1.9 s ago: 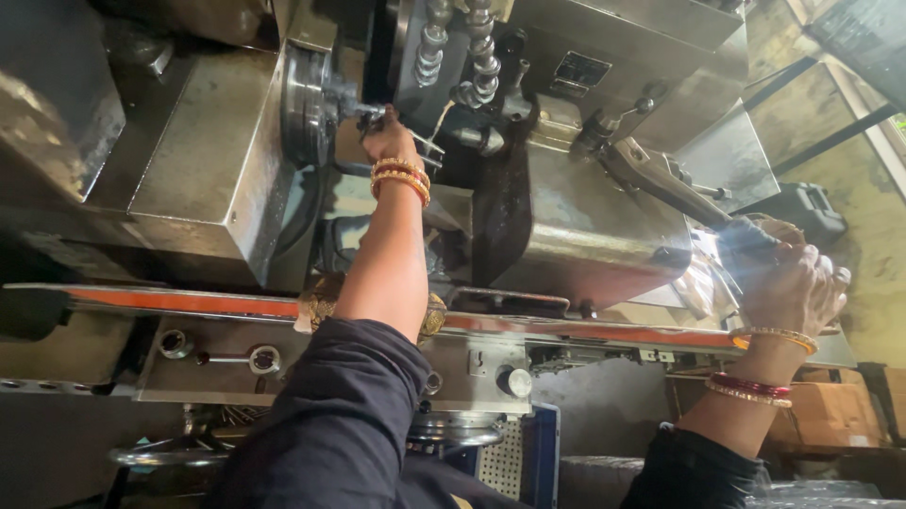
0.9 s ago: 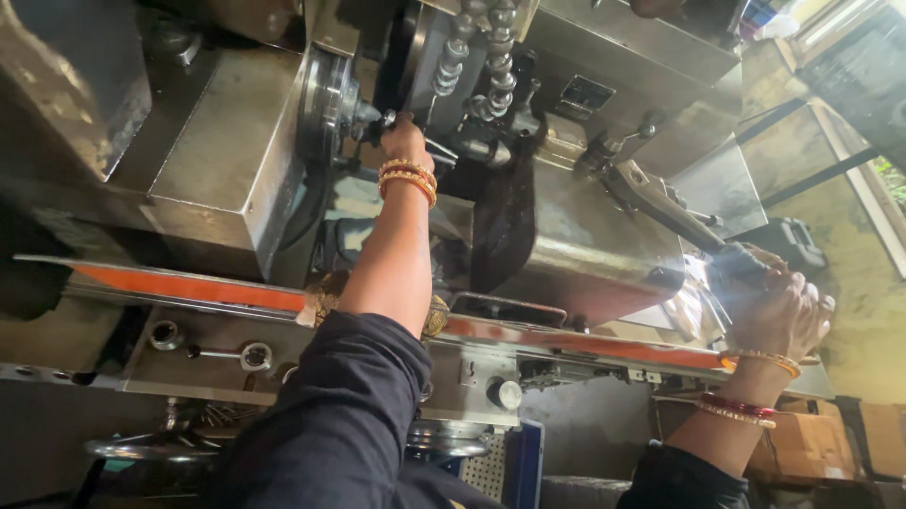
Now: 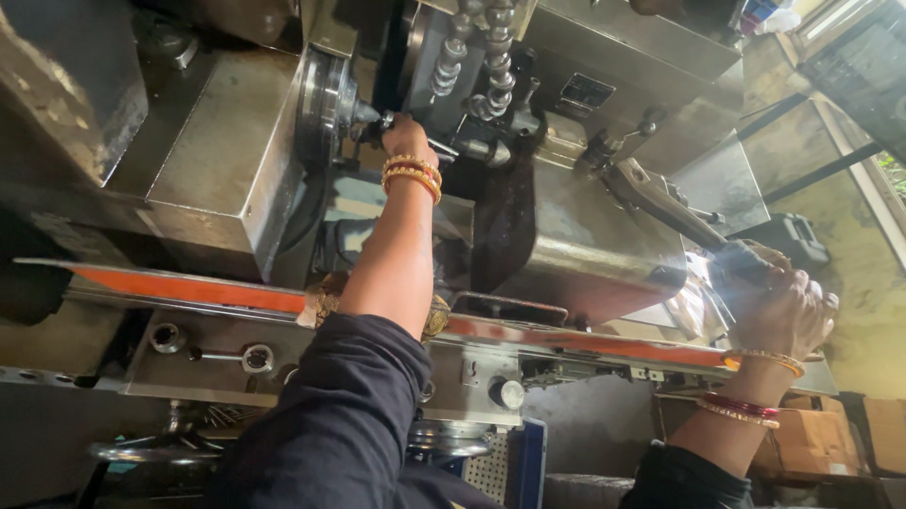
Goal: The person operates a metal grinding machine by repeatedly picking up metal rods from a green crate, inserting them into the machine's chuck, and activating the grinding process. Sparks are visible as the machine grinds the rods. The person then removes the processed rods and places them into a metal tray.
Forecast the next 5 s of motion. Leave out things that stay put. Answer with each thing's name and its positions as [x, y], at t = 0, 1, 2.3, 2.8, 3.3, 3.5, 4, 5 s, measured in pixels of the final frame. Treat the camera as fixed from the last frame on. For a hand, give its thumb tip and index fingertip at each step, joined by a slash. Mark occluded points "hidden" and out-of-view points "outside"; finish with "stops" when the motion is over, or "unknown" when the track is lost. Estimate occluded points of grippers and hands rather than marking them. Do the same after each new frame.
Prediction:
steel rod: [443, 157] [427, 154] outside outside outside outside outside hidden
metal drive dog clamp: hidden hidden outside outside outside outside [330, 459] [320, 501]
control lever with black knob: [218, 356] [218, 356] [141, 469] outside stops
left hand: [396, 113]/[405, 122] [399, 109]/[402, 114] outside outside outside outside outside outside
right hand: [765, 282]/[775, 285] [775, 293]/[792, 289] [203, 406]/[198, 391] [205, 508]/outside outside outside [338, 458]/[343, 462] [343, 508]/[342, 507]

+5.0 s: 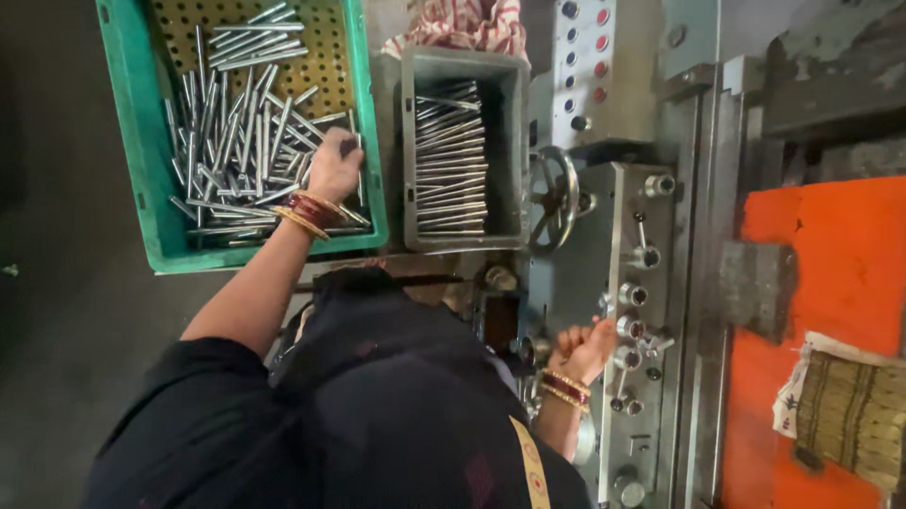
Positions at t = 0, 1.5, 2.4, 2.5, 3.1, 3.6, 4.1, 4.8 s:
steel rod: [347, 146] [520, 200] [483, 192] [473, 196] [533, 233] [554, 244] [542, 240] [584, 256]
metal drive dog clamp: [606, 304] [541, 203] [520, 257] [529, 228] [577, 211] [593, 228] [580, 220] [623, 244]
left hand: [354, 147]/[348, 138] [538, 209]/[548, 203] [526, 256]/[524, 239] [536, 230]/[518, 218] [303, 168]/[249, 132] [274, 167]/[175, 113] [265, 133]/[165, 80] outside
right hand: [611, 326]/[599, 323] [560, 226]/[563, 225] [515, 238]/[502, 264] [538, 223]/[515, 232] [543, 225]/[535, 226] [570, 237]/[558, 242] [558, 226]/[546, 233] [591, 243]/[583, 247]

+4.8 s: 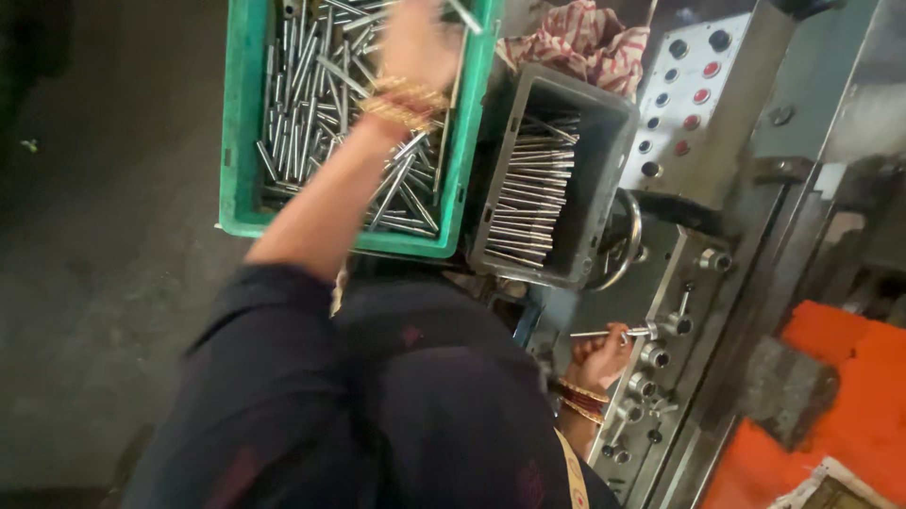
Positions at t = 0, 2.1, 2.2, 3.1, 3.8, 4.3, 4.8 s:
steel rod: [609, 334] [603, 310] [604, 314] [597, 313] [602, 323] [597, 324] [585, 322]
metal drive dog clamp: [650, 332] [645, 305] [644, 309] [632, 306] [641, 321] [638, 322] [625, 316]
right hand: [619, 324]/[610, 325] [615, 303]/[607, 305] [616, 305]/[607, 306] [615, 306]/[600, 306] [619, 313]/[605, 313] [613, 317]/[603, 319] [597, 313]/[589, 315]

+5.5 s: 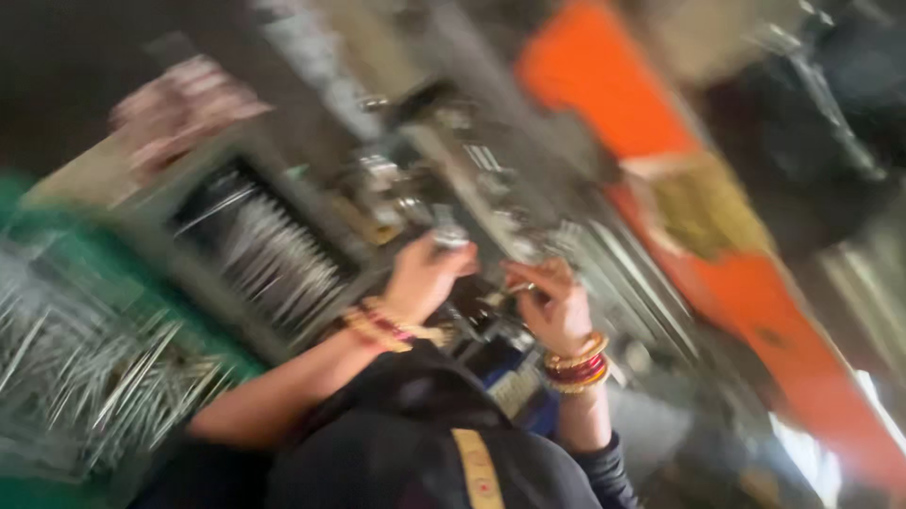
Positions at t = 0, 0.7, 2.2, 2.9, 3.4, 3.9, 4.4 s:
steel rod: hidden [796, 100] [747, 119] [648, 93] [529, 62] [328, 278] [357, 250]
steel rod: [442, 249] [740, 122] [766, 97] [771, 101] hidden hidden hidden
metal drive dog clamp: [450, 236] [781, 56] [741, 60] [743, 61] hidden hidden hidden
metal drive dog clamp: hidden [757, 41] hidden hidden [563, 51] [329, 263] [406, 227]
control lever with black knob: [462, 141] [462, 141] [462, 141] [462, 141] [462, 141] [464, 191] [406, 195]
left hand: [468, 250]/[473, 250] [791, 73]/[783, 82] [761, 61]/[748, 88] [767, 88]/[736, 96] [525, 82]/[484, 70] [339, 273]/[327, 246] [398, 244]/[383, 206]
right hand: [530, 297]/[512, 270] outside outside outside [553, 256]/[550, 224] [476, 194]/[463, 173] [429, 221]/[420, 224]

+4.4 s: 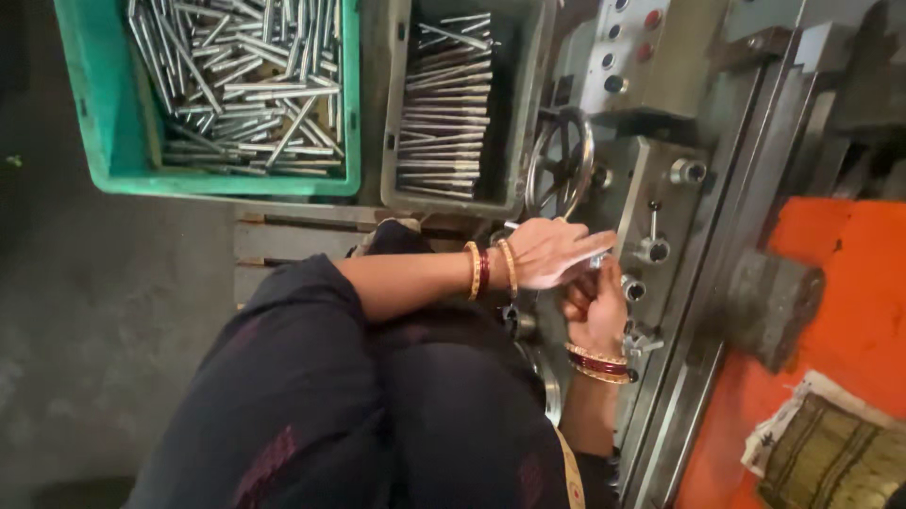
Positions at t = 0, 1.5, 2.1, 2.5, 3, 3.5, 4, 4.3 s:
steel rod: [552, 242] [512, 42] hidden hidden hidden hidden hidden hidden
steel rod: hidden hidden hidden [331, 76] [564, 166] [604, 226] [690, 274] [736, 316]
metal drive dog clamp: [597, 259] [680, 317] [667, 289] [662, 294] [655, 265] [633, 220] [711, 284] [714, 326]
small hex key: hidden hidden hidden hidden [623, 330] [601, 298] [695, 311] [684, 326]
left hand: [587, 268]/[613, 236] [484, 48]/[501, 37] [331, 128]/[333, 123] [369, 107]/[362, 110] [575, 134]/[585, 133] [630, 230]/[646, 204] [702, 294]/[709, 281] [733, 351]/[766, 328]
right hand: [608, 266]/[599, 262] [687, 341]/[674, 332] [673, 311]/[662, 308] [671, 314]/[658, 311] [664, 286]/[650, 288] [631, 250]/[617, 249] [702, 310]/[695, 301] [693, 330]/[679, 324]

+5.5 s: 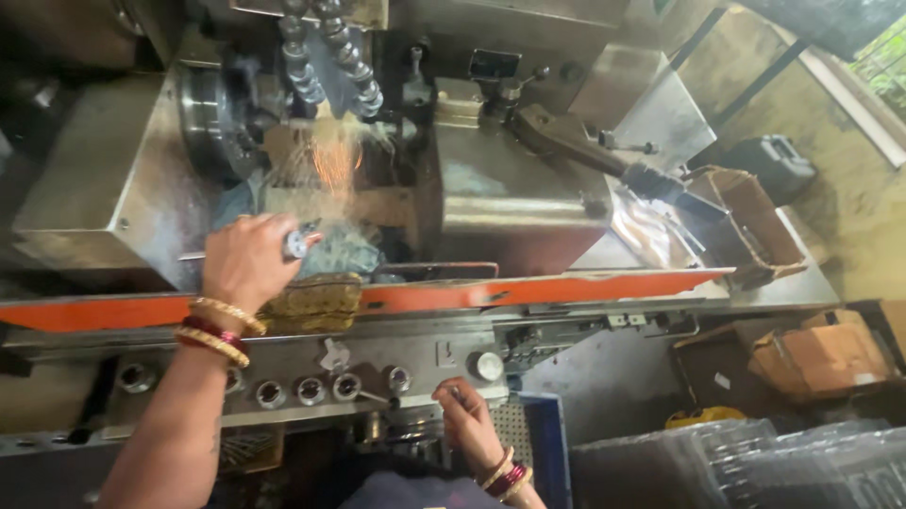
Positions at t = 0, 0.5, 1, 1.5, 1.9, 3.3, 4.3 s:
steel rod: [234, 252] [233, 244] [235, 247] [231, 249] [240, 251] [361, 181] [326, 135]
metal drive dog clamp: [269, 110] [269, 110] [269, 110] [269, 110] [269, 110] [269, 110] [290, 126]
metal drive dog clamp: [297, 245] [288, 230] [286, 231] [281, 230] [292, 237] hidden [315, 117]
left hand: [312, 240]/[286, 237] [321, 228]/[285, 232] [319, 226]/[281, 231] [316, 227]/[277, 233] [323, 233]/[289, 235] [344, 116]/[349, 132] [326, 112]/[332, 120]
right hand: [441, 395]/[438, 399] [460, 395]/[456, 398] [459, 396]/[458, 401] [460, 399]/[458, 405] [442, 405]/[441, 409] [690, 206]/[695, 196] [678, 200]/[696, 192]

